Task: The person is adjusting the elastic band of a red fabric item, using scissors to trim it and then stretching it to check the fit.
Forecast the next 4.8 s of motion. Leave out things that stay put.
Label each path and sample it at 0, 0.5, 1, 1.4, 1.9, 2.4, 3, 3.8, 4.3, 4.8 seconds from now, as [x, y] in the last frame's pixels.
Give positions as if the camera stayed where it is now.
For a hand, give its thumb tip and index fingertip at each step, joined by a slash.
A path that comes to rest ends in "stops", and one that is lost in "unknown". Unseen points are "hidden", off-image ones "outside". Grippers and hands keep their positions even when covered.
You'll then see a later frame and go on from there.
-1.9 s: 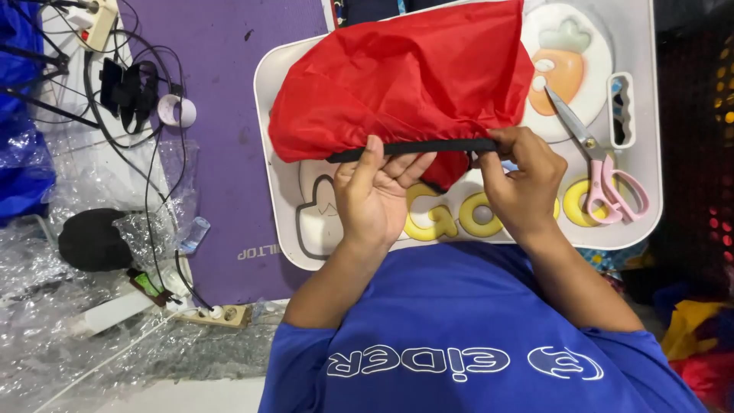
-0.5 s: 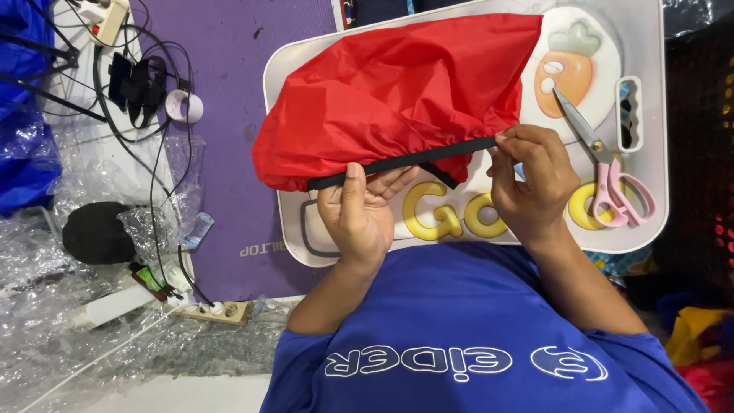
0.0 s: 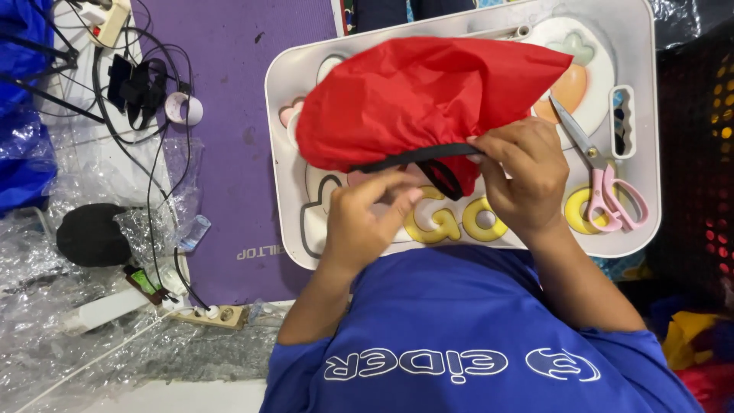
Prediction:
red fabric cover with black elastic band: [419, 101] [422, 110] [424, 136] [421, 137] [421, 133] [426, 124] [432, 111] [439, 105] stops
left hand: [421, 193]/[416, 178] [390, 154]/[397, 150] [367, 168]/[376, 171] [355, 169]/[365, 173] [361, 173]/[371, 174] [374, 166]/[387, 170] [442, 174]/[446, 173] [445, 169]/[447, 170] [449, 174]/[451, 170] [455, 181]/[452, 172]
right hand: [474, 146]/[472, 142] [500, 139]/[492, 156] [506, 165]/[475, 143] [497, 183]/[484, 134] [479, 173]/[474, 138] [471, 142]/[469, 129] [457, 183]/[462, 162] [471, 169]/[473, 165] [478, 167]/[475, 165] [469, 166]/[466, 172]

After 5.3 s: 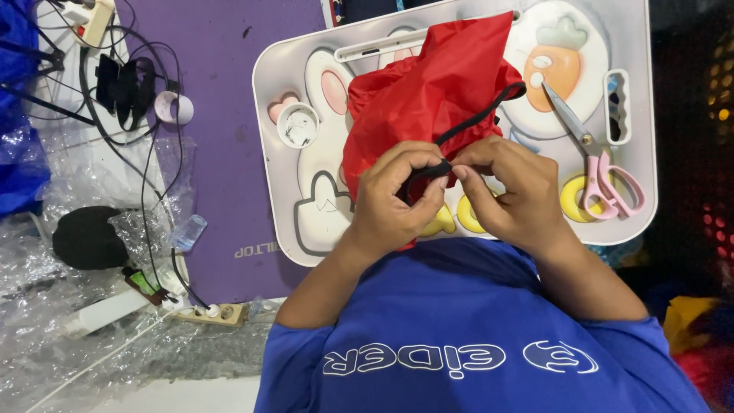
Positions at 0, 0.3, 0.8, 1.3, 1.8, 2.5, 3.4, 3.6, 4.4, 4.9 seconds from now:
red fabric cover with black elastic band: [430, 98] [429, 98] [433, 101] [433, 106] [427, 110] [419, 113] [416, 114] [416, 114] [413, 114] [407, 111]
pink-handled scissors: [592, 149] [592, 149] [592, 149] [595, 155] [589, 161] [553, 188] [554, 189] [545, 187] [520, 194] [535, 190]
left hand: [445, 175]/[442, 166] [448, 177]/[442, 164] [440, 164]/[424, 148] [426, 153]/[413, 135] [430, 168]/[422, 153] [429, 180]/[421, 163] [432, 185]/[428, 165] [432, 185]/[428, 165] [424, 183]/[411, 162] [423, 185]/[405, 164]
right hand: [455, 164]/[452, 165] [458, 157]/[455, 161] [539, 141]/[545, 136] [596, 216]/[628, 204] [601, 213]/[610, 196] [584, 206]/[585, 199] [585, 198]/[603, 202] [567, 205]/[588, 201] [534, 224]/[544, 207] [565, 221]/[572, 202]

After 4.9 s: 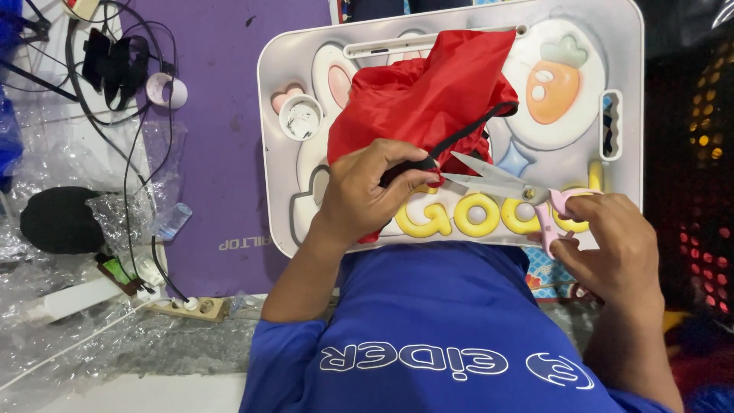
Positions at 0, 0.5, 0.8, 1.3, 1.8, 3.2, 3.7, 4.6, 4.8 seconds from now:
pink-handled scissors: [534, 195] [533, 195] [527, 194] [523, 194] [523, 192] [515, 194] [510, 193] [516, 189] [518, 191]
left hand: [433, 179]/[419, 157] [438, 184]/[422, 161] [437, 184]/[423, 161] [436, 183]/[423, 161] [429, 182]/[419, 158] [418, 181]/[413, 163] [412, 176]/[413, 161] [402, 173]/[414, 151] [394, 168]/[408, 155]
right hand: [560, 227]/[569, 209] [553, 215]/[568, 210] [548, 216]/[562, 210] [549, 211]/[555, 209] [547, 223]/[556, 207] [538, 213]/[547, 206] [532, 213]/[541, 206] [547, 206]/[550, 205] [545, 209]/[552, 207]

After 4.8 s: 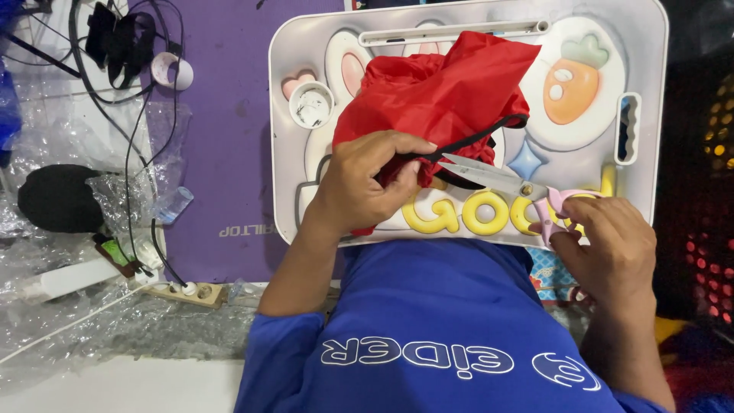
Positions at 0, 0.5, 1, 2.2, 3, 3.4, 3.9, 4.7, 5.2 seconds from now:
red fabric cover with black elastic band: [436, 101] [436, 102] [438, 103] [444, 95] [463, 100] [458, 105] [458, 110] [459, 90] [461, 95]
pink-handled scissors: [533, 192] [519, 194] [506, 198] [597, 149] stops
left hand: [412, 162]/[428, 149] [416, 166]/[430, 154] [412, 167]/[431, 159] [422, 151]/[433, 153] [452, 183]/[443, 194] [385, 178]/[384, 193] [391, 172]/[372, 168] [442, 152]/[443, 149] [447, 159]/[420, 118]
right hand: [558, 212]/[566, 210] [545, 215]/[551, 208] [528, 229]/[531, 214] [600, 192]/[612, 205] [464, 175]/[461, 177] [517, 163]/[515, 170] [520, 156]/[524, 156] [477, 171]/[479, 150] [473, 162]/[463, 150]

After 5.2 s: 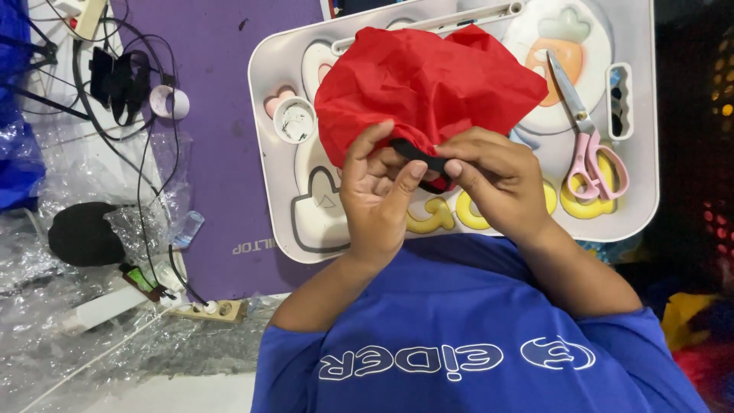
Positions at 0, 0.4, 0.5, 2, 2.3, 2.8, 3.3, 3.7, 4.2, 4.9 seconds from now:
red fabric cover with black elastic band: [424, 98] [429, 98] [432, 97] [427, 111] [426, 114] [426, 116] [420, 117] [416, 116] [411, 118] [409, 118]
pink-handled scissors: [585, 127] [585, 127] [585, 127] [585, 127] [587, 132] [599, 137] [516, 185] [502, 190] [511, 188] [503, 194]
left hand: [421, 163]/[389, 126] [437, 158]/[425, 131] [451, 166]/[437, 132] [425, 146]/[421, 144] [425, 141]/[417, 136] [415, 141]/[419, 135] [402, 142]/[414, 139] [398, 143]/[413, 141] [407, 147]/[410, 146] [400, 150]/[407, 149]
right hand: [446, 164]/[435, 153] [455, 156]/[445, 153] [460, 159]/[452, 155] [571, 133]/[589, 138] [586, 190]/[608, 185] [584, 183]/[588, 167] [508, 228]/[534, 205] [524, 224]/[529, 211] [505, 234]/[537, 218] [505, 231]/[537, 226]

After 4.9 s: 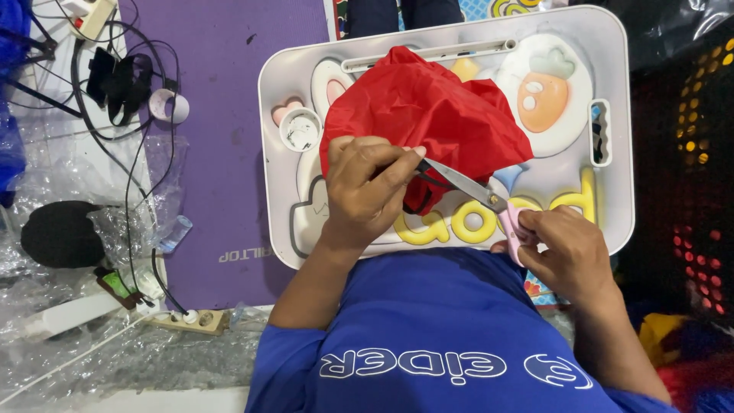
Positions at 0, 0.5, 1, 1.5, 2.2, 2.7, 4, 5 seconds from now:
red fabric cover with black elastic band: [422, 124] [424, 124] [424, 125] [434, 116] [439, 112] [440, 111] [440, 115] [435, 120]
pink-handled scissors: [499, 204] [584, 167] [579, 164] [585, 164] [585, 164] [585, 164] [585, 164] [577, 169]
left hand: [410, 153]/[419, 151] [424, 162]/[403, 145] [429, 186]/[418, 145] [451, 194]/[438, 176] [447, 174]/[446, 155] [455, 173]/[456, 163] [452, 172]/[458, 165] [437, 165]/[438, 157]
right hand: [498, 241]/[528, 237] [584, 201]/[602, 205] [576, 214]/[606, 206] [457, 174]/[457, 168] [466, 172]/[461, 153] [465, 166]/[467, 157] [479, 164]/[478, 173] [577, 219]/[590, 208]

